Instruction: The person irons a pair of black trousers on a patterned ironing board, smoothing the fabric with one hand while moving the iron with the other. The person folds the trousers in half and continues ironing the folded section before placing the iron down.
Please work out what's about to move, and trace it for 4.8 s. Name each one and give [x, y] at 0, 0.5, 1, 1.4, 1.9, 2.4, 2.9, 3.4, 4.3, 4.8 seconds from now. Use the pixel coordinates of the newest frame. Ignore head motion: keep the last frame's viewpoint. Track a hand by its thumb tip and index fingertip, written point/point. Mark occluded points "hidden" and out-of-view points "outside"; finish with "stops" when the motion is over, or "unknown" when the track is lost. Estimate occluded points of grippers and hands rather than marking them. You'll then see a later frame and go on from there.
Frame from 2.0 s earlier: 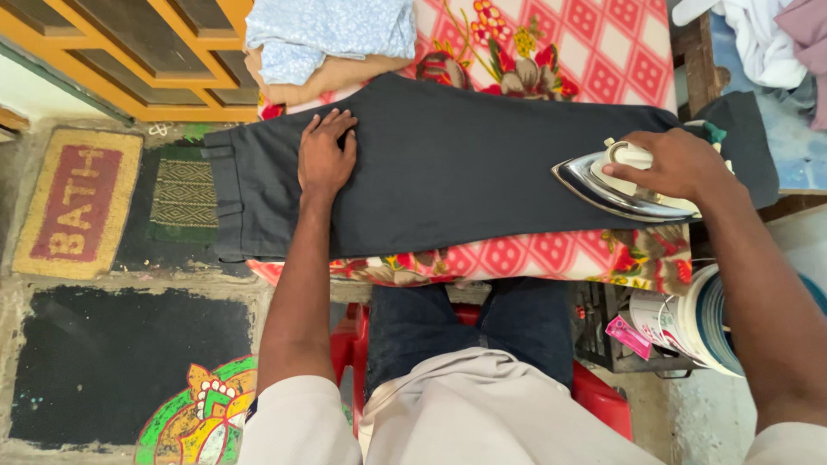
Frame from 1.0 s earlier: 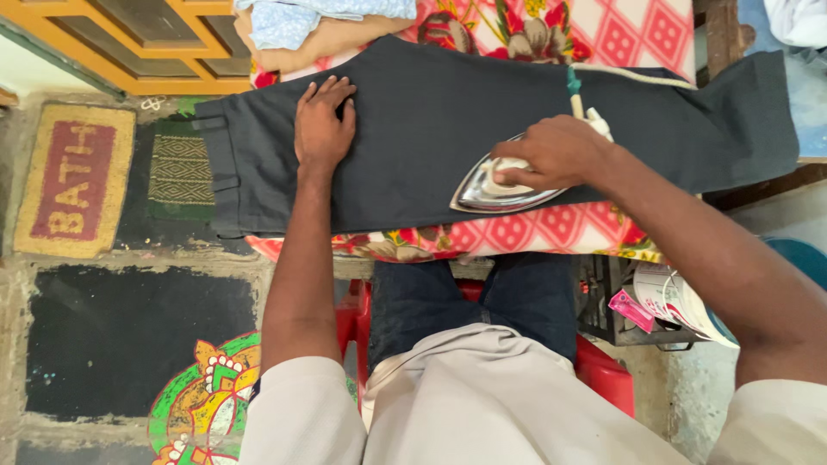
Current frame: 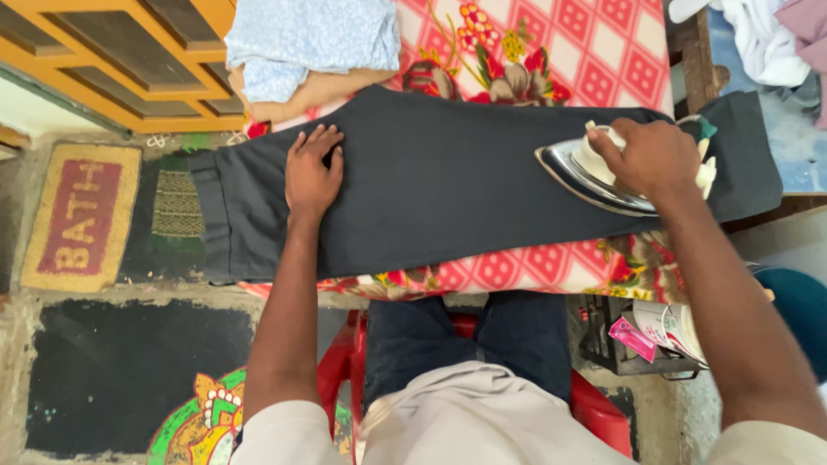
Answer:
white and chrome iron: [614, 174] [585, 137] [491, 170] [383, 139] [396, 210] [394, 163] [464, 149] [569, 187] [430, 224] [573, 218]
right hand: [592, 135]/[613, 134] [588, 80]/[612, 98] [506, 136]/[526, 129] [366, 93]/[394, 87] [411, 205]/[414, 180] [388, 140]/[419, 130] [461, 90]/[489, 83] [568, 151]/[583, 138] [404, 209]/[418, 193] [553, 204]/[558, 193]

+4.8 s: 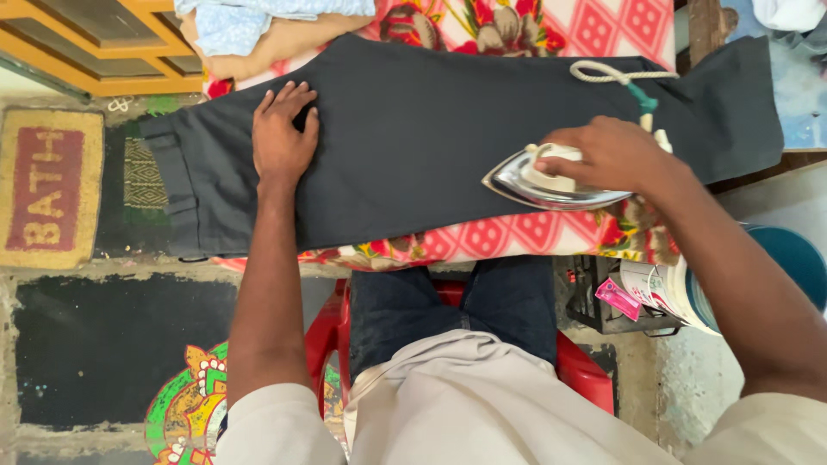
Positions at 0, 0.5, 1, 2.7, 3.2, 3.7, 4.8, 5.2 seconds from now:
white and chrome iron: [565, 174] [645, 68] outside outside stops
black trousers: [452, 136] [452, 136] [452, 136] hidden [432, 107] [478, 95] [485, 140] [467, 126]
left hand: [312, 112]/[313, 93] [313, 108]/[313, 91] [313, 110]/[314, 93] [534, 273]/[541, 236] [405, 169]/[392, 143] [330, 147]/[315, 121] [275, 176]/[239, 167] [273, 221]/[230, 181]
right hand: [542, 162]/[547, 151] [645, 31]/[643, 47] outside unknown

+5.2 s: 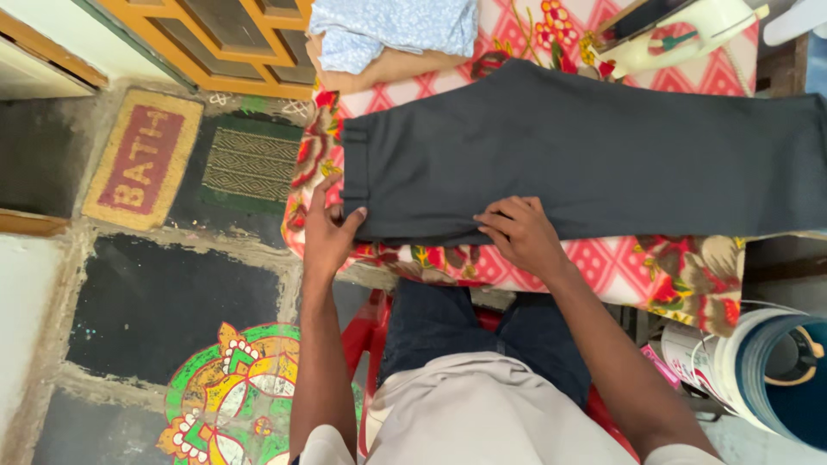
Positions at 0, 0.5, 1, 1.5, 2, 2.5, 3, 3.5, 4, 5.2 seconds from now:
white and chrome iron: [675, 35] [675, 35] [675, 35] [675, 35] [675, 35] [675, 35] outside [544, 162] [522, 136] [546, 129]
black trousers: [581, 158] [549, 189] stops
left hand: [368, 214]/[339, 172] [454, 149]/[458, 125] [464, 175]/[455, 132] [472, 181]/[467, 143] [433, 183]/[418, 151] [482, 167]/[462, 121] [481, 170]/[461, 121] [448, 150]/[438, 112] [457, 156]/[447, 116] [462, 158]/[459, 122]
right hand: [482, 235]/[477, 222] [464, 166]/[467, 127] [545, 117]/[567, 79] [493, 229]/[490, 204] [514, 202]/[525, 164] [607, 144]/[627, 123] [642, 0]/outside [522, 171]/[536, 135] [498, 133]/[523, 96] [524, 114]/[546, 77]

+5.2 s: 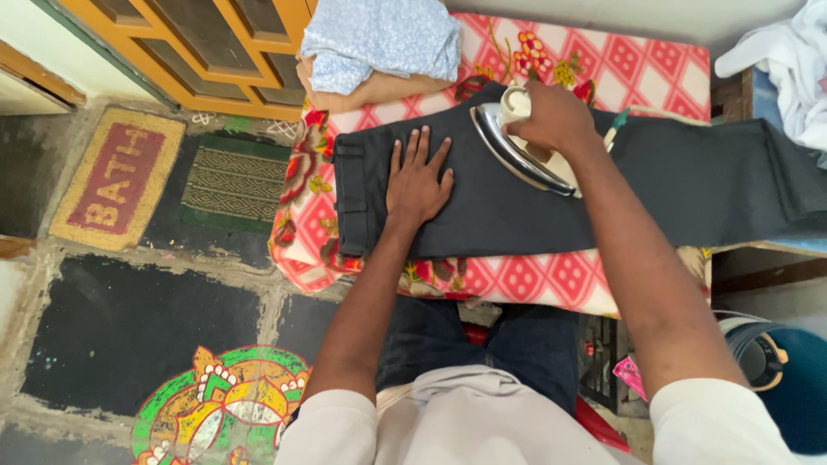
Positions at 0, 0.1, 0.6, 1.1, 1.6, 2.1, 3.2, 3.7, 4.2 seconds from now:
white and chrome iron: [530, 145] [531, 155] [535, 171] [466, 163] [443, 159] [463, 194] [486, 195] [507, 209] [559, 208]
left hand: [449, 172]/[446, 138] [448, 170]/[446, 136] [393, 179]/[386, 170] [351, 157]/[337, 174] [362, 163]/[346, 167] [359, 165]/[350, 159] [362, 232]/[328, 197] [356, 234]/[333, 198] [353, 235]/[329, 201]
right hand: [507, 132]/[527, 98] [511, 153]/[523, 116] [508, 177]/[519, 142] [434, 149]/[447, 123] [410, 147]/[425, 122] [435, 198]/[438, 183] [458, 183]/[473, 170] [487, 212]/[492, 196] [548, 218]/[549, 198]

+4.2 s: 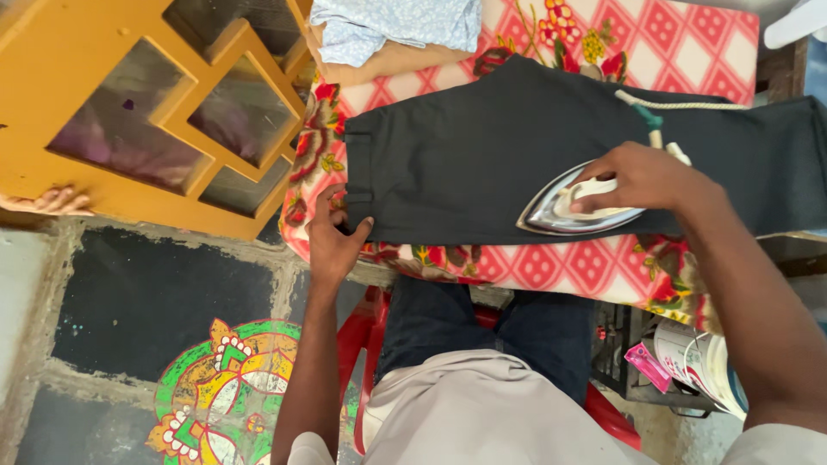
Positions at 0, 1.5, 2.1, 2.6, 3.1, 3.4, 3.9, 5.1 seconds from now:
white and chrome iron: [592, 199] [449, 136] [449, 151] [448, 153] [450, 172] [454, 171] [445, 183] [448, 194]
left hand: [368, 221]/[343, 184] [364, 109]/[359, 102] [364, 111]/[358, 102] [367, 114]/[359, 102] [367, 111]/[358, 101] [370, 159]/[338, 137] [361, 200]/[347, 181] [361, 202]/[348, 174]
right hand: [579, 210]/[580, 187] [418, 125]/[441, 98] [417, 149]/[438, 114] [414, 151]/[439, 115] [425, 186]/[435, 149] [414, 163]/[444, 135] [421, 196]/[432, 157] [427, 213]/[432, 173]

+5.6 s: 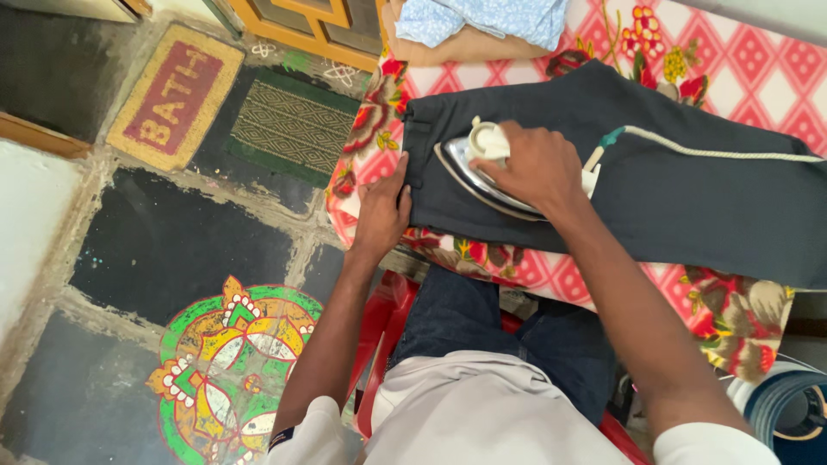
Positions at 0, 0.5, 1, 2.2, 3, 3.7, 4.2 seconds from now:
white and chrome iron: [504, 172] [498, 171] [498, 163] [502, 163] [534, 136] [584, 174] [582, 170]
left hand: [408, 192]/[403, 152] [411, 174]/[396, 137] [424, 107]/[408, 117] [424, 93]/[412, 97] [428, 96]/[413, 102] [427, 91]/[416, 98] [410, 192]/[396, 191]
right hand: [472, 165]/[504, 141] [471, 176]/[490, 137] [468, 153]/[498, 126] [476, 168]/[491, 133] [508, 108]/[550, 82] [564, 179]/[575, 143] [556, 170]/[573, 136]

